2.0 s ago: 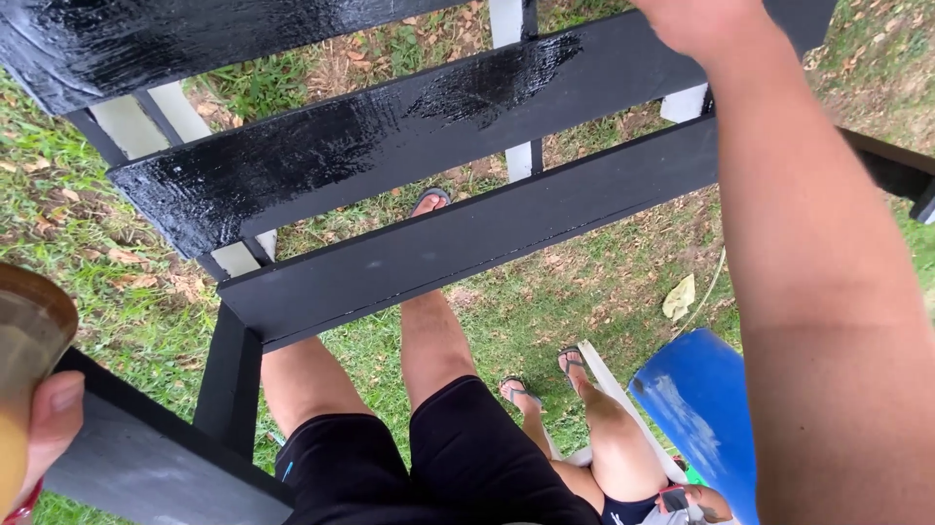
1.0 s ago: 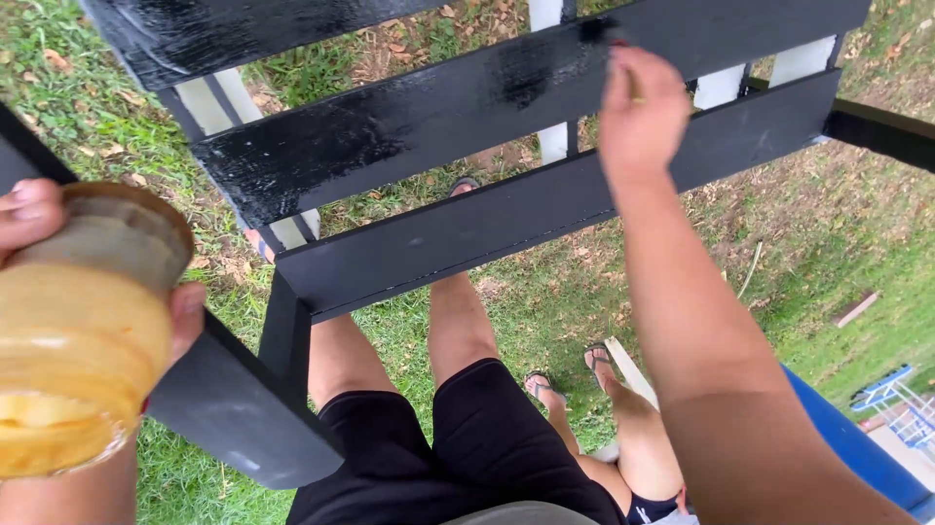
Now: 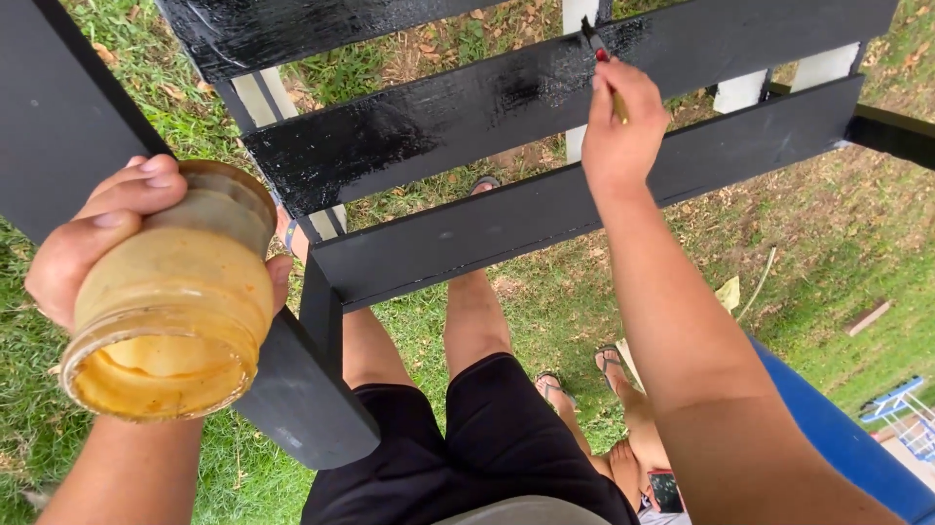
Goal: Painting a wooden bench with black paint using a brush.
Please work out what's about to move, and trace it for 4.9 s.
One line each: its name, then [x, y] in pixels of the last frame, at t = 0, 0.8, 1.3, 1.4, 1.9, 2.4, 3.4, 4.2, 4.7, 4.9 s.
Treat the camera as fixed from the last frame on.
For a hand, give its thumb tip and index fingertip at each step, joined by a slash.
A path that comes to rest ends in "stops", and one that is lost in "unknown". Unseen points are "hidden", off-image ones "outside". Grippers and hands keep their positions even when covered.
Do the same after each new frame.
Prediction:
red-handled paintbrush: [603, 61] [469, 134] [604, 82] [520, 107] [579, 81] [355, 141] [345, 150] [345, 197] [418, 185] [422, 185]
right hand: [592, 83]/[586, 72] [476, 150]/[465, 149] [594, 97]/[588, 93] [517, 119]/[510, 109] [574, 91]/[573, 77] [358, 155]/[355, 140] [354, 156]/[340, 156] [357, 220]/[352, 206] [418, 204]/[416, 194] [424, 196]/[418, 188]

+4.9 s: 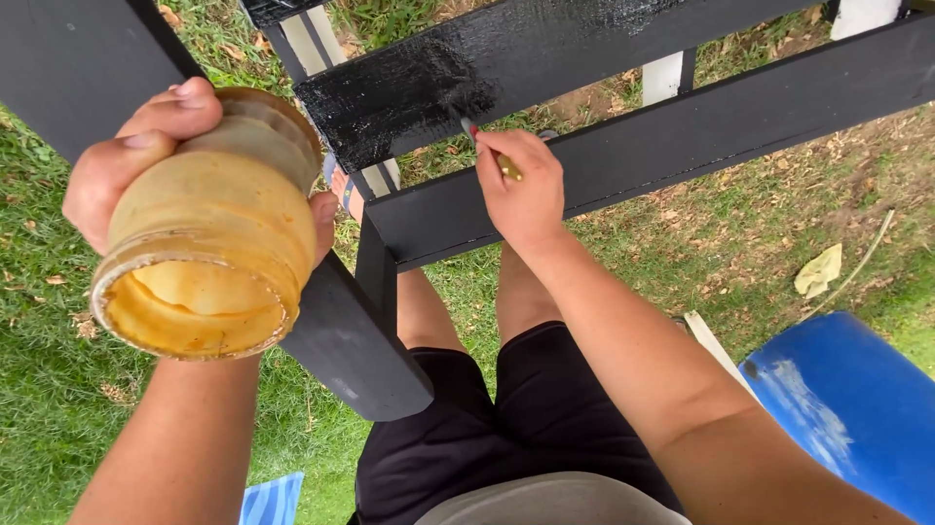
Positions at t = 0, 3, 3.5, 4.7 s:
yellowish glass jar: [209, 223] [244, 237] stops
red-handled paintbrush: [478, 134] [610, 79] [622, 98] [586, 100]
left hand: [327, 217]/[155, 150] [331, 202]/[223, 125] stops
right hand: [480, 147]/[474, 138] [612, 81]/[604, 74] [638, 88]/[639, 84] [584, 107]/[582, 96]

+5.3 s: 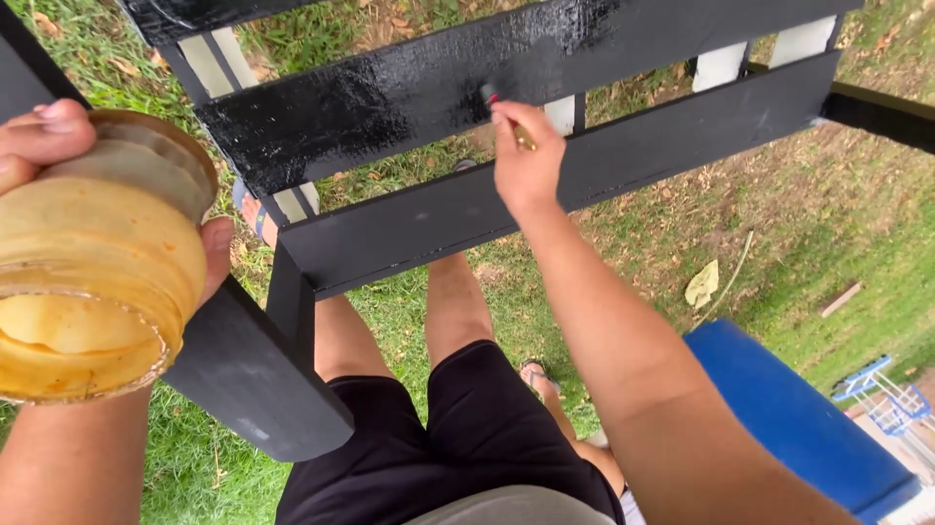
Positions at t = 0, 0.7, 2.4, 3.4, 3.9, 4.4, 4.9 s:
yellowish glass jar: [99, 255] [97, 251] [109, 289] [109, 272] [106, 260] [118, 244] [127, 248]
red-handled paintbrush: [498, 109] [644, 70] outside [617, 77] [590, 87] [636, 69] [615, 103]
left hand: [224, 220]/[54, 132] [223, 228]/[25, 157] [171, 278]/[113, 234] [153, 285]/[121, 230] [148, 271]/[135, 247] [165, 261]/[116, 223] [186, 258]/[122, 206]
right hand: [497, 118]/[493, 105] [645, 81]/[640, 65] outside [613, 85]/[607, 76] [592, 90]/[585, 83] [642, 75]/[638, 62] [609, 119]/[604, 109]

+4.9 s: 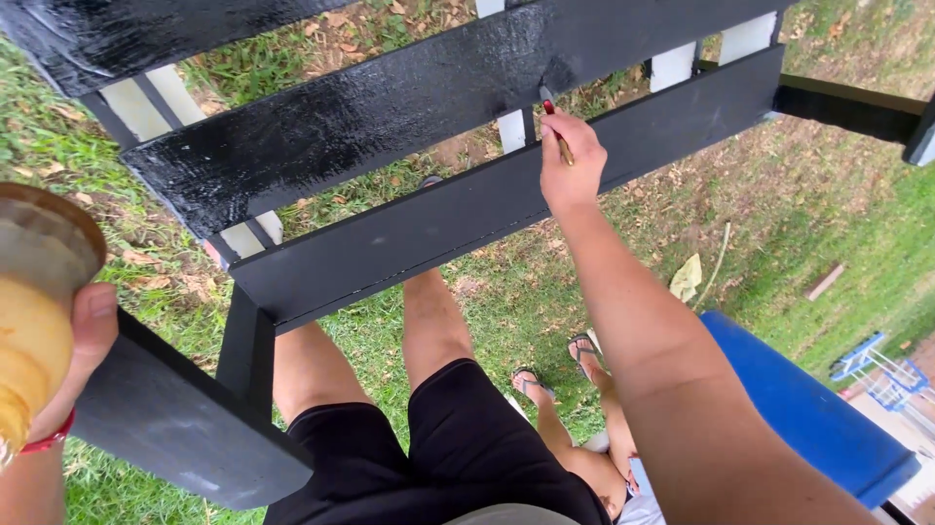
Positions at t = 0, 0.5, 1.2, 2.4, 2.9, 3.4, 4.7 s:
yellowish glass jar: [37, 306] outside outside outside hidden hidden hidden
red-handled paintbrush: [552, 114] [546, 188] outside outside outside hidden hidden
left hand: [110, 309]/[24, 264] [87, 303]/outside outside unknown
right hand: [548, 129]/[542, 120] [563, 193]/[557, 183] outside outside outside unknown

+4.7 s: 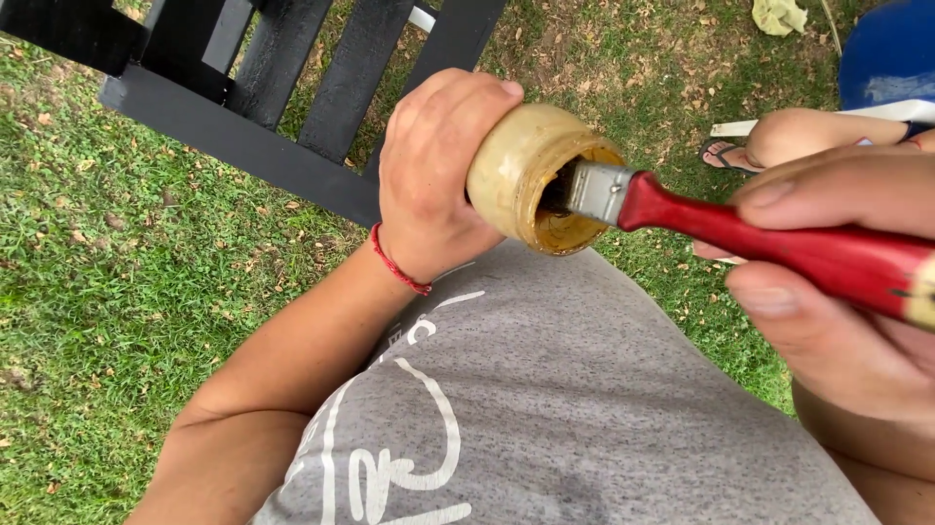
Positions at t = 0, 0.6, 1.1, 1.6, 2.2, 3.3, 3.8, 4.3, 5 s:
yellowish glass jar: [541, 176] outside outside outside outside outside outside stops
red-handled paintbrush: [701, 222] outside outside outside outside outside outside outside outside
left hand: [550, 168]/[513, 95] outside outside outside outside outside outside outside outside
right hand: [740, 279]/[756, 202] outside outside outside outside outside outside outside outside

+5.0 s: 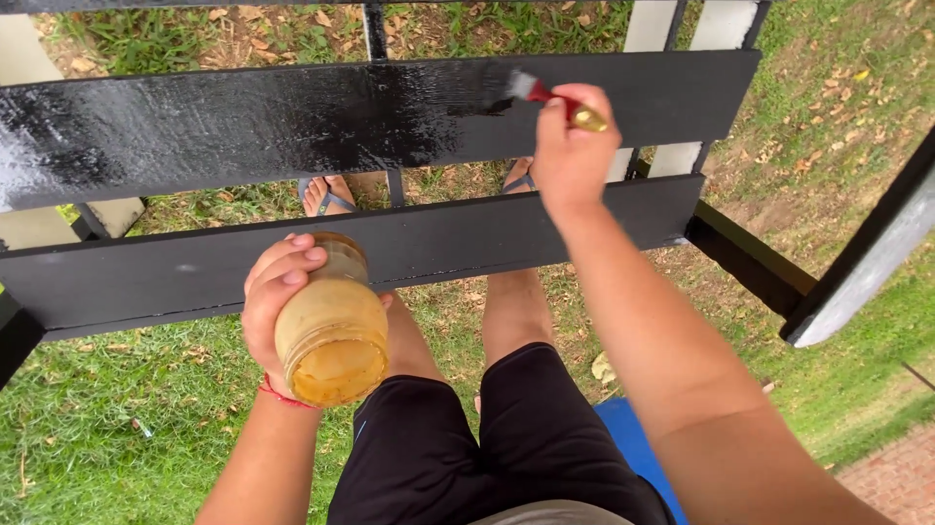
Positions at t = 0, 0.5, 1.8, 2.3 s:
yellowish glass jar: [332, 324] [355, 322] [378, 325] [403, 316]
red-handled paintbrush: [542, 95] [545, 109] [584, 99] [561, 107]
left hand: [388, 312]/[304, 276] [410, 307]/[327, 277] [430, 318]/[355, 282] [451, 308]/[385, 269]
right hand: [559, 101]/[553, 96] [543, 126]/[543, 112] [587, 107]/[586, 114] [580, 112]/[568, 100]

